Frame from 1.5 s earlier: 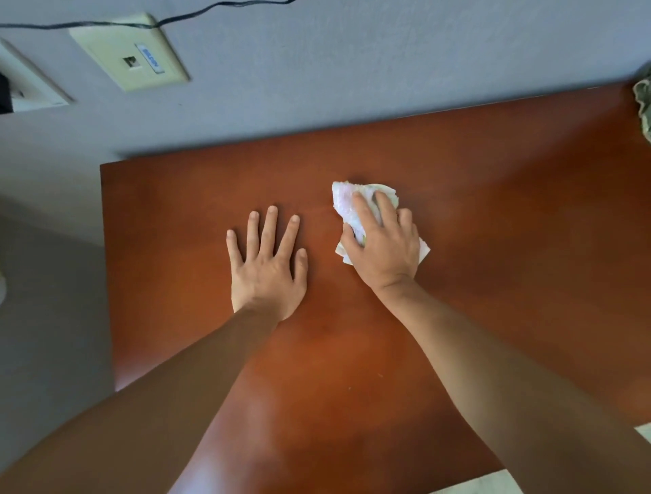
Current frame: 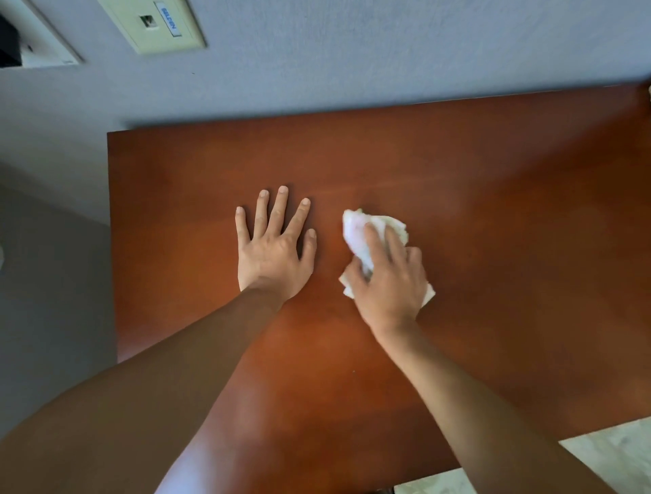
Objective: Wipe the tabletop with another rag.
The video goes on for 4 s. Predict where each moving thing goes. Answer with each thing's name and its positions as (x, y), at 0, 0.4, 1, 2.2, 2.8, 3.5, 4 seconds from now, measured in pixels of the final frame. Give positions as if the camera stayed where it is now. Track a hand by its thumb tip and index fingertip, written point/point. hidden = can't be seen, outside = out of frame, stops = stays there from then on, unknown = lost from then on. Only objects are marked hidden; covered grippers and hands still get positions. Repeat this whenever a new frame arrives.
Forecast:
white pastel-patterned rag: (378, 250) (386, 284) (378, 293) (363, 363) (402, 351) (366, 416) (395, 415)
left hand: (308, 229)/(300, 196) (309, 233)/(302, 201) (313, 309)/(301, 266) (310, 307)/(302, 266) (310, 338)/(306, 301) (309, 378)/(305, 335) (311, 379)/(307, 336)
right hand: (361, 259)/(367, 228) (369, 297)/(369, 262) (361, 310)/(357, 272) (354, 381)/(344, 343) (385, 363)/(387, 327) (362, 441)/(349, 400) (383, 433)/(376, 393)

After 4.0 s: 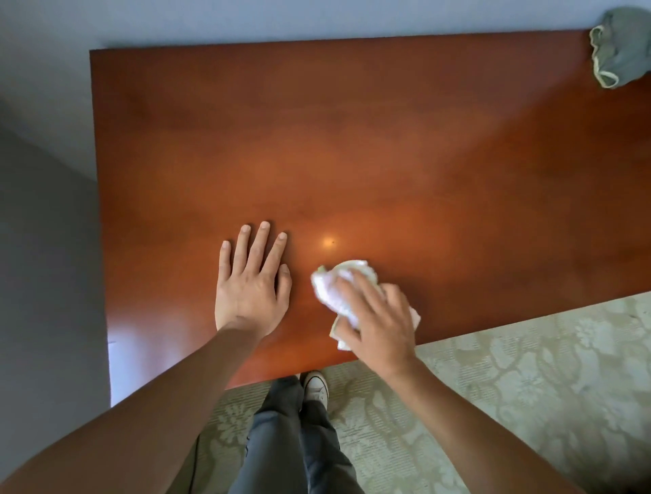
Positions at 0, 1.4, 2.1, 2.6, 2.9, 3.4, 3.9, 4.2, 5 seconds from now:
white pastel-patterned rag: (356, 298) (308, 315) (257, 351) (219, 359) (149, 341) (210, 342) (220, 311) (223, 328) (192, 301)
left hand: (281, 266)/(278, 232) (323, 329)/(310, 287) (271, 374)/(273, 328) (254, 377)/(215, 321) (176, 340)/(139, 304) (231, 359)/(220, 307) (235, 323)/(220, 279) (236, 349)/(234, 301) (204, 316)/(193, 274)
right hand: (346, 316)/(339, 280) (422, 284)/(447, 259) (418, 289)/(440, 268) (270, 294)/(293, 255) (273, 291)/(294, 254) (273, 291)/(295, 254) (273, 292)/(295, 254) (274, 291)/(295, 256) (263, 253)/(284, 220)

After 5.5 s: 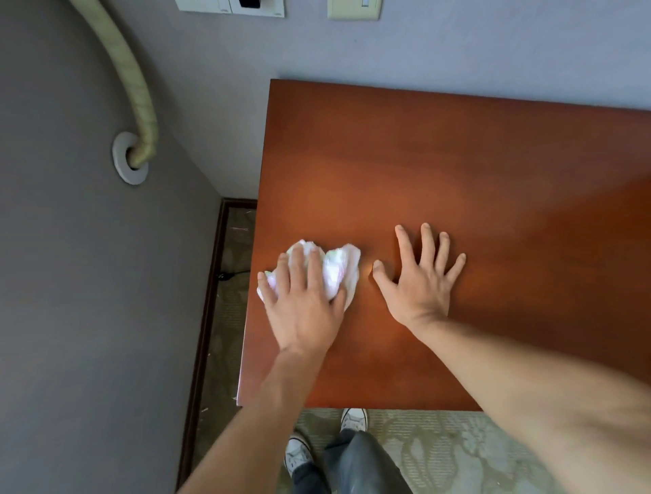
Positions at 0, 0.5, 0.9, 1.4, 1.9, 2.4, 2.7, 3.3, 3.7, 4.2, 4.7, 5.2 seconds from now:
white pastel-patterned rag: (315, 275) (336, 269) (342, 245) (347, 232) (332, 217) (287, 188) (330, 213) (319, 161) (325, 176) (334, 134) (287, 121) (367, 118)
left hand: (334, 283)/(310, 253) (342, 288)/(347, 248) (355, 259)/(347, 222) (354, 246)/(355, 211) (343, 228)/(327, 195) (304, 193)/(276, 169) (333, 223)/(327, 186) (334, 173)/(316, 143) (317, 220)/(292, 180) stops
right hand: (379, 263)/(401, 230) (380, 262)/(402, 229) (380, 261)/(402, 229) (381, 262)/(402, 231) (378, 198)/(401, 174) (380, 198)/(402, 176) (380, 198)/(401, 176) (381, 197)/(403, 176) (384, 197)/(400, 176) (309, 132)/(312, 115) (279, 142)/(260, 121) (346, 129)/(348, 102)

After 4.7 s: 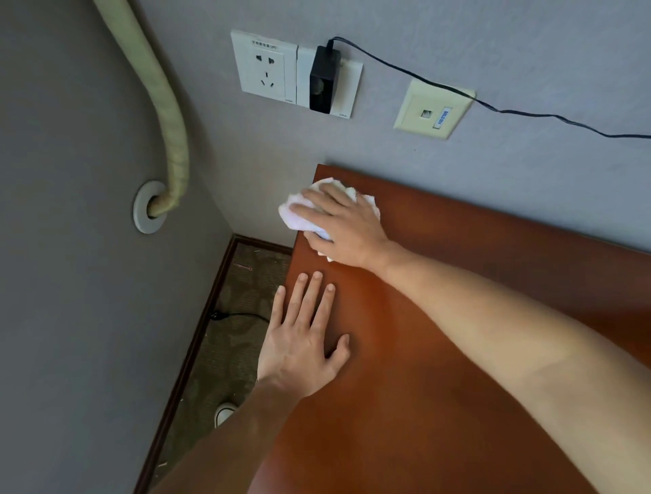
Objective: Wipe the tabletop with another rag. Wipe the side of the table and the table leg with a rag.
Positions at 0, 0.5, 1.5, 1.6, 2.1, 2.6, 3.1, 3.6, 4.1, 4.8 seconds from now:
white pastel-patterned rag: (328, 214) (413, 228) (385, 360) (321, 361) (227, 321) (279, 235) (283, 248) (291, 228) (295, 218) (303, 203)
left hand: (343, 333)/(324, 283) (343, 332)/(325, 283) (309, 365)/(313, 335) (302, 390)/(300, 346) (235, 321)/(229, 282) (275, 244)/(283, 207) (281, 260)/(294, 226) (283, 254)/(295, 212) (296, 225)/(298, 202) (301, 205)/(308, 191)
right hand: (315, 234)/(299, 207) (388, 233)/(395, 205) (353, 373)/(374, 335) (310, 379)/(329, 338) (316, 273)/(344, 249) (311, 236)/(338, 212) (304, 223)/(335, 200) stops

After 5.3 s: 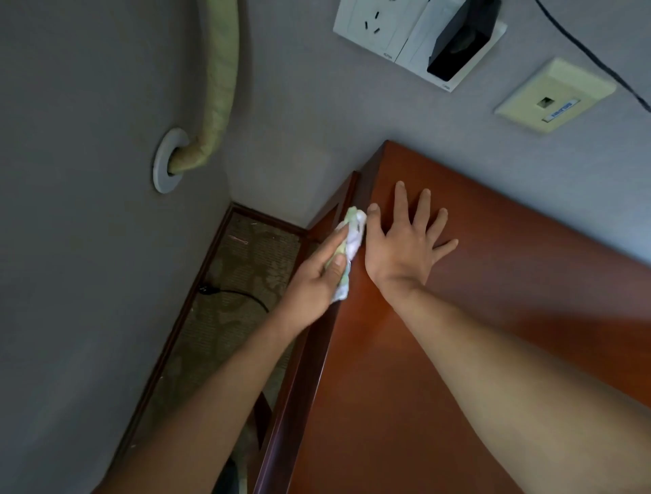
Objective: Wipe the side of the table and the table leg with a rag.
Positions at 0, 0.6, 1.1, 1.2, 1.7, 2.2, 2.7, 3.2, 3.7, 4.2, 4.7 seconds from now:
white pastel-patterned rag: (347, 251) (358, 188) (349, 239) (335, 263) (342, 275) (321, 298) (319, 320) (311, 344) (305, 366) (293, 390) (284, 436)
left hand: (348, 253)/(356, 223) (361, 178)/(364, 157) (346, 244)/(357, 211) (334, 267)/(343, 236) (337, 283)/(349, 250) (318, 302)/(326, 271) (315, 325)/(322, 292) (308, 352)/(316, 317) (301, 375)/(310, 341) (292, 398)/(297, 363) (278, 445)/(289, 411)
right hand: (375, 206)/(402, 185) (375, 207)/(403, 185) (380, 209)/(402, 186) (388, 213)/(399, 189) (372, 250)/(387, 217) (374, 248)/(389, 217) (374, 249)/(387, 221) (355, 317)/(377, 282) (356, 318)/(377, 283) (355, 319)/(375, 285) (340, 395)/(357, 352)

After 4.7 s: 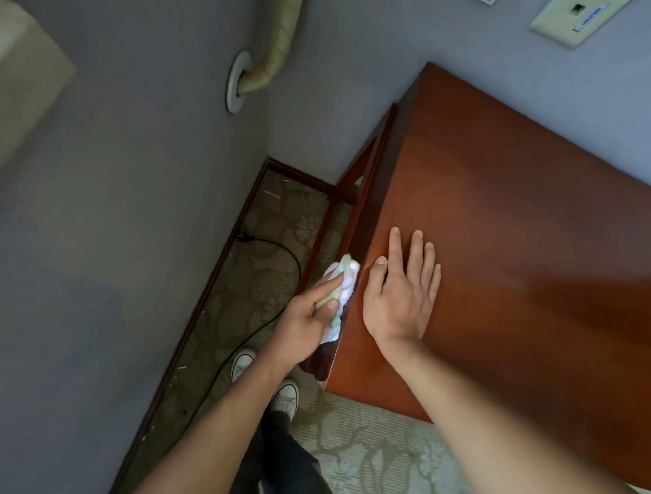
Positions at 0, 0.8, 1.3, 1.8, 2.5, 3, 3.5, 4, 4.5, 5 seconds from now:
white pastel-patterned rag: (339, 294) (342, 326) (311, 356) (312, 353) (320, 311) (323, 305) (336, 275) (332, 275) (352, 220) (366, 181)
left hand: (333, 303)/(343, 274) (334, 337)/(349, 310) (309, 360)/(319, 333) (311, 355)/(321, 328) (315, 315)/(324, 291) (314, 311)/(323, 290) (335, 284)/(337, 257) (324, 302)/(335, 251) (348, 230)/(353, 201) (367, 189)/(368, 170)
right hand: (387, 260)/(400, 231) (388, 261)/(401, 230) (368, 283)/(391, 252) (358, 290)/(387, 258) (356, 290)/(388, 258) (355, 290)/(388, 259) (355, 292)/(388, 261) (372, 236)/(399, 218) (381, 204)/(414, 183) (381, 207)/(414, 184)

